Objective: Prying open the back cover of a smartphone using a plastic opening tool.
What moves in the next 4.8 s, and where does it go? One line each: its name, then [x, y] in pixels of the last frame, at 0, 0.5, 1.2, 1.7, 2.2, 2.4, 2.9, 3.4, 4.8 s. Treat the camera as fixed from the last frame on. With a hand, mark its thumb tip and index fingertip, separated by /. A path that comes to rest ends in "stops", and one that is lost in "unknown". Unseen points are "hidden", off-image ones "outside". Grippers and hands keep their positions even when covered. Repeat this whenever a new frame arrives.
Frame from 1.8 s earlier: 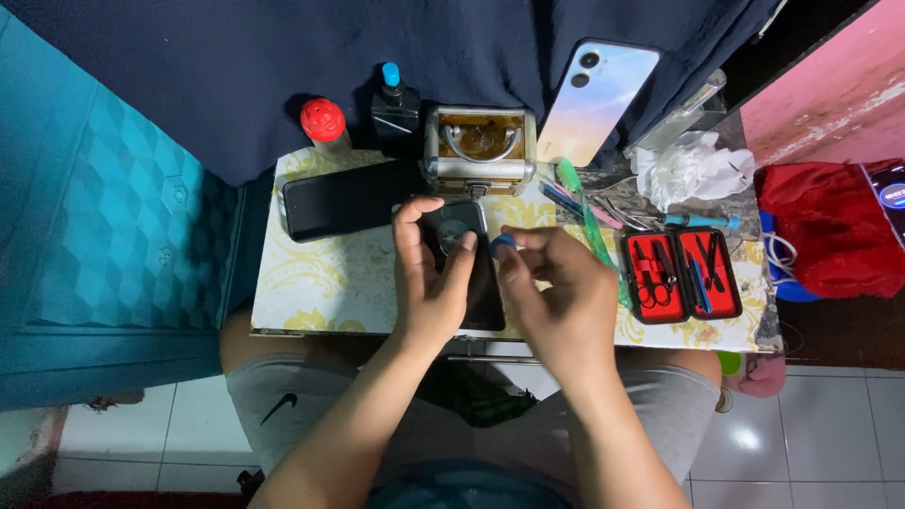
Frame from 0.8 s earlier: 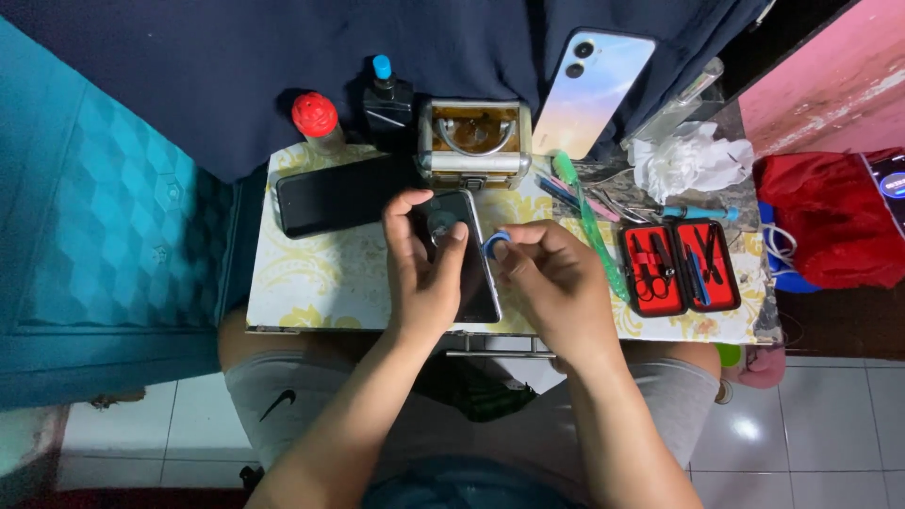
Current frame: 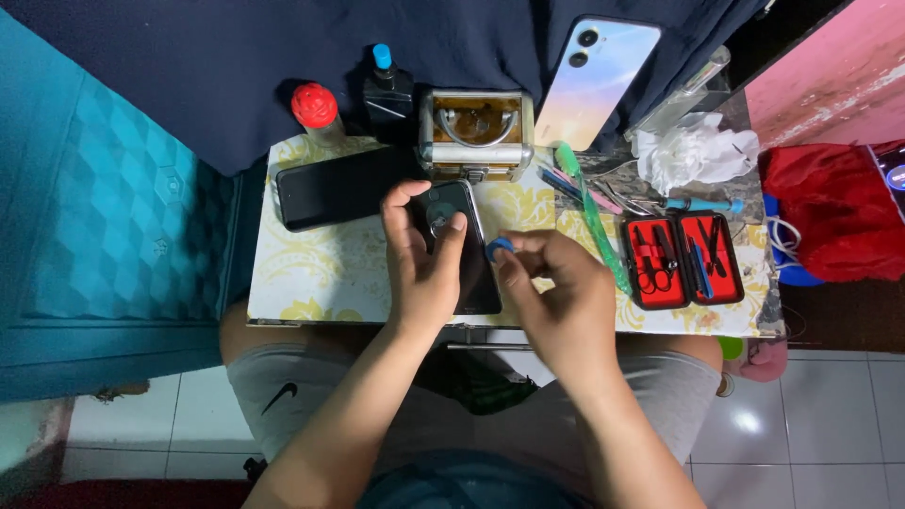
black smartphone with suction cup: [460, 247] [460, 248] [459, 241] [458, 240] [456, 240] [456, 241] [474, 241] [490, 243] [494, 253]
blue plastic opening pick: [498, 247] [503, 258] [507, 246] [499, 229] [497, 230] [496, 231] [516, 226] [531, 203] [531, 206]
left hand: [468, 219]/[432, 188] [468, 221]/[433, 188] [473, 219]/[425, 186] [459, 211]/[428, 186] [464, 212]/[425, 186] [477, 220]/[424, 186] [506, 227]/[456, 177] [493, 246]/[472, 212] [477, 228]/[463, 221]
right hand: [505, 259]/[505, 247] [507, 271]/[506, 259] [517, 251]/[525, 228] [509, 236]/[510, 226] [503, 239]/[508, 227] [500, 240]/[502, 227] [522, 227]/[525, 216] [529, 202]/[529, 196] [528, 208]/[530, 202]

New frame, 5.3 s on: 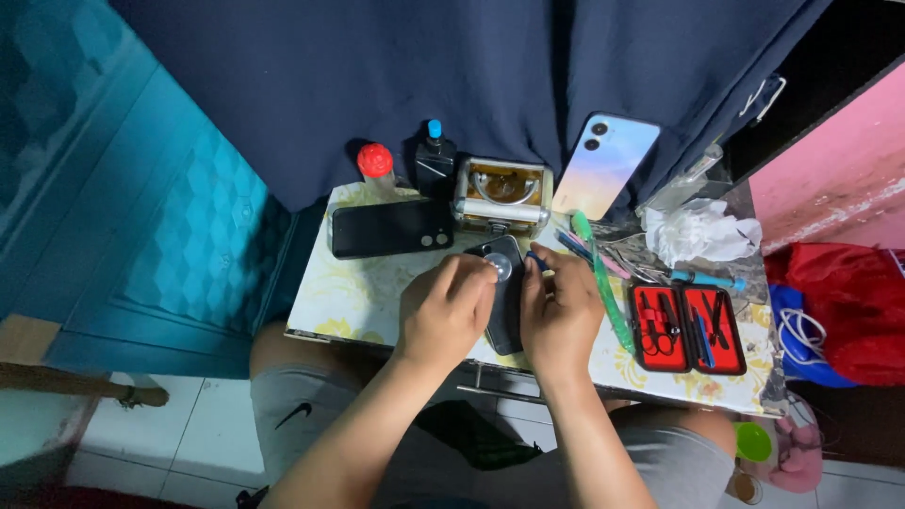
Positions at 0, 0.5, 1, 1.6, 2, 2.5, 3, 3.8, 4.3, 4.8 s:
black smartphone with suction cup: [499, 293] [505, 283] [512, 278] [495, 280] [490, 274] [492, 281] [491, 282] [491, 280] [488, 279] [495, 283]
blue plastic opening pick: [536, 260] [542, 261] [551, 268] [537, 275] [538, 278] [524, 274] [525, 272] [521, 278] [518, 284] [546, 281]
left hand: [493, 270]/[496, 268] [523, 297]/[499, 253] [540, 300]/[494, 231] [528, 309]/[484, 228] [525, 300]/[476, 223] [526, 300]/[483, 231] [521, 302]/[481, 230] [521, 299]/[483, 230] [521, 292]/[478, 228] [522, 307]/[490, 237]
right hand: [536, 259]/[537, 250] [542, 260]/[546, 250] [552, 267]/[553, 256] [537, 277]/[541, 264] [542, 281]/[552, 281] [527, 278]/[535, 281] [533, 273]/[539, 278] [525, 280]/[535, 283] [522, 291]/[530, 294] [551, 283]/[556, 289]

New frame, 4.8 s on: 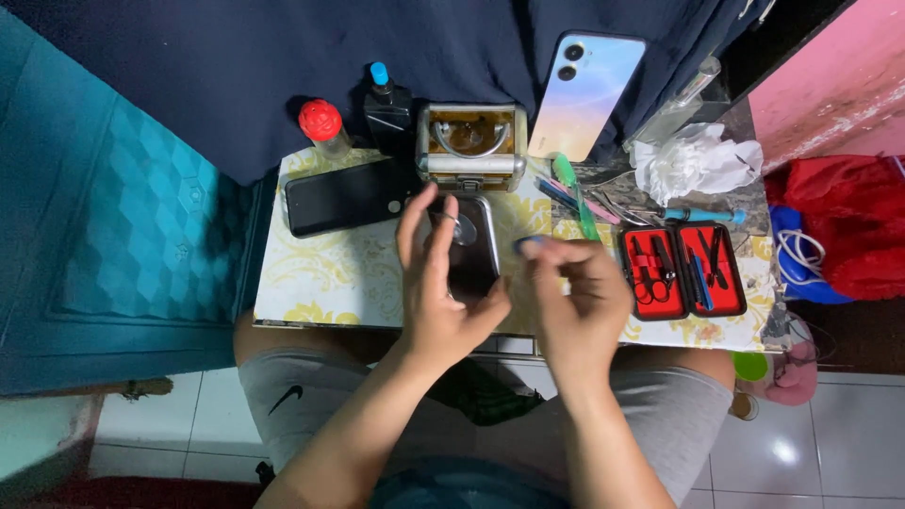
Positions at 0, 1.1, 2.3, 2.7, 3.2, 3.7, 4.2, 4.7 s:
black smartphone with suction cup: [468, 254] [523, 262] [524, 253] [528, 240] [451, 237] [444, 237] [456, 235] [458, 236]
blue plastic opening pick: [529, 245] [581, 256] [588, 239] [616, 259] [529, 279] [534, 270] [544, 261] [541, 265]
left hand: [503, 277]/[455, 199] [543, 279]/[532, 233] [530, 274]/[542, 241] [478, 269]/[454, 223] [471, 236]/[395, 199] [490, 242]/[386, 191] [487, 236]/[402, 185] [488, 237]/[408, 186]
right hand: [535, 247]/[541, 253] [585, 265]/[599, 264] [574, 247]/[588, 240] [594, 268]/[622, 259] [518, 282]/[527, 277] [523, 273]/[534, 262] [535, 272]/[542, 263] [530, 271]/[536, 272]

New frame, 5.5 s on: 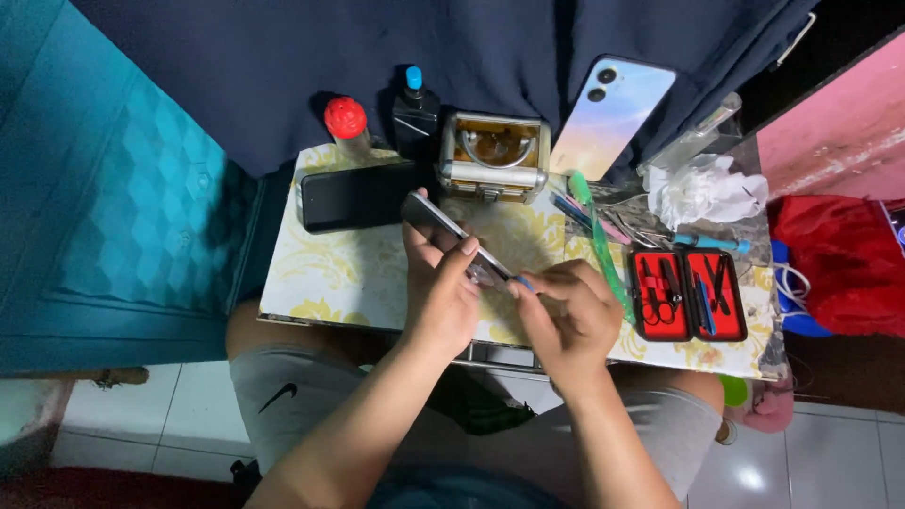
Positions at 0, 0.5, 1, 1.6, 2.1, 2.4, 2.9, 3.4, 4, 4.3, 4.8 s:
blue plastic opening pick: [523, 283] [534, 276] [525, 283] [523, 281] [523, 274] [520, 278] [525, 277] [525, 272] [509, 264] [517, 260] [520, 258]
left hand: [478, 240]/[423, 197] [487, 249]/[417, 202] [491, 253]/[421, 211] [499, 261]/[428, 218] [499, 263]/[431, 220] [499, 262]/[433, 221] [505, 260]/[448, 233] [504, 257]/[450, 232] [429, 228]/[416, 215] [426, 231]/[422, 226] [436, 235]/[422, 221]
right hand: [514, 283]/[524, 275] [529, 285]/[537, 279] [525, 286]/[535, 279] [521, 283]/[527, 281] [526, 277]/[530, 271] [521, 283]/[529, 288] [524, 279]/[530, 280] [525, 277]/[530, 275] [515, 265]/[518, 265] [517, 263]/[523, 257] [518, 264]/[526, 256]

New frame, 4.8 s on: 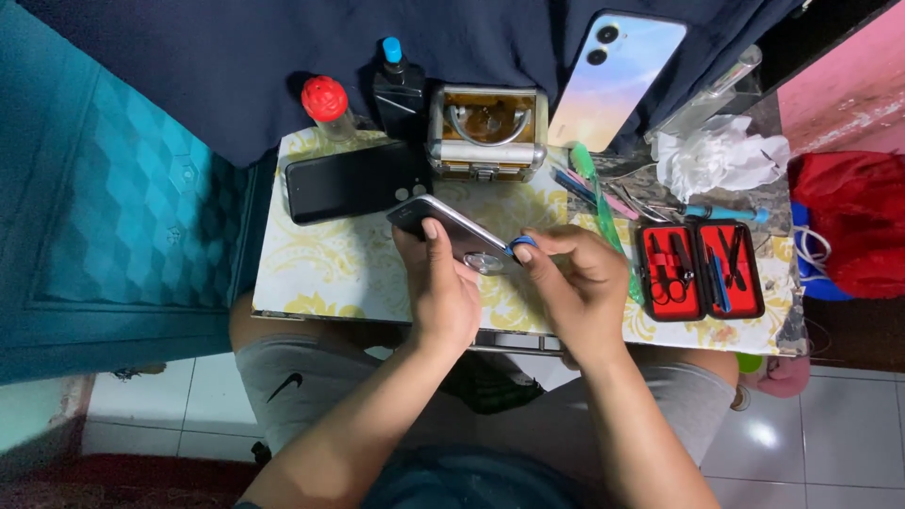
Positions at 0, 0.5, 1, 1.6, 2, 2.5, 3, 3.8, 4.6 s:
blue plastic opening pick: [520, 243] [517, 243] [520, 239] [521, 246] [507, 245] [507, 242] [505, 232] [496, 223] [483, 202]
left hand: [429, 220]/[415, 204] [430, 218]/[418, 204] [432, 217]/[421, 200] [433, 216]/[421, 200] [440, 216]/[433, 204] [461, 222]/[447, 206] [452, 219]/[440, 202] [454, 220]/[441, 204] [451, 214]/[444, 200]
right hand: [518, 250]/[526, 241] [515, 247]/[522, 240] [516, 246]/[522, 237] [519, 251]/[527, 241] [515, 249]/[518, 248] [516, 251]/[521, 256] [509, 233]/[515, 237] [499, 225]/[507, 227] [481, 204]/[490, 210]

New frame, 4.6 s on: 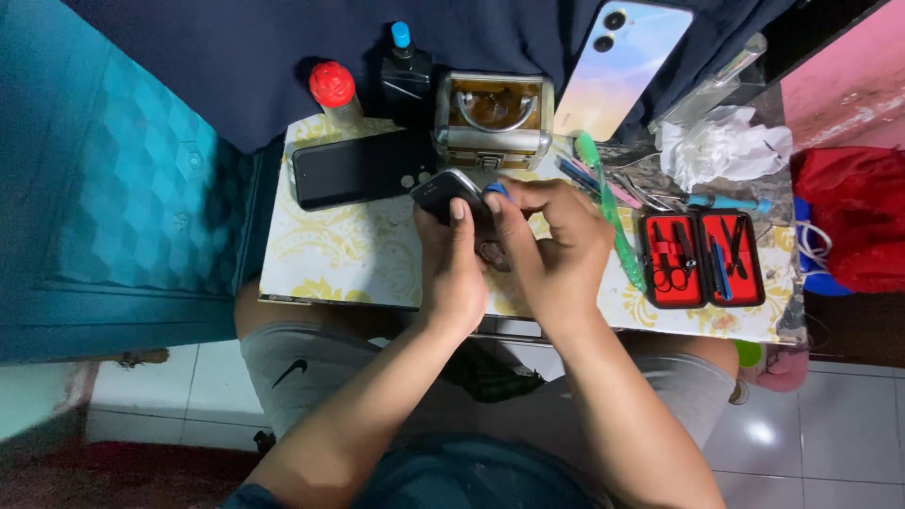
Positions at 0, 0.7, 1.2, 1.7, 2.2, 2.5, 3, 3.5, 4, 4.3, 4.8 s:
black smartphone with suction cup: [464, 216] [460, 214] [458, 216] [479, 219] [480, 205] [508, 225] [560, 254] [570, 253] [566, 250] [540, 256] [512, 249]
blue plastic opening pick: [495, 191] [476, 177] [470, 171] [554, 159] hidden hidden hidden hidden hidden [603, 228] [582, 230]
left hand: [461, 203]/[453, 190] [464, 200]/[461, 189] [459, 198]/[460, 192] [454, 200]/[455, 193] [453, 194]/[450, 180] [500, 202]/[481, 197] [564, 283]/[555, 256] [547, 251]/[552, 213] [553, 248]/[557, 233] [534, 245]/[551, 242] [547, 266]/[527, 237]
right hand: [493, 192]/[503, 199] [480, 186]/[489, 185] [475, 178]/[488, 181] [565, 155]/[574, 123] [564, 272]/[539, 255] [576, 248]/[574, 253] [589, 241]/[584, 219] [642, 232]/[612, 200] [629, 233]/[612, 198] [600, 254]/[604, 214] [579, 240]/[598, 236]

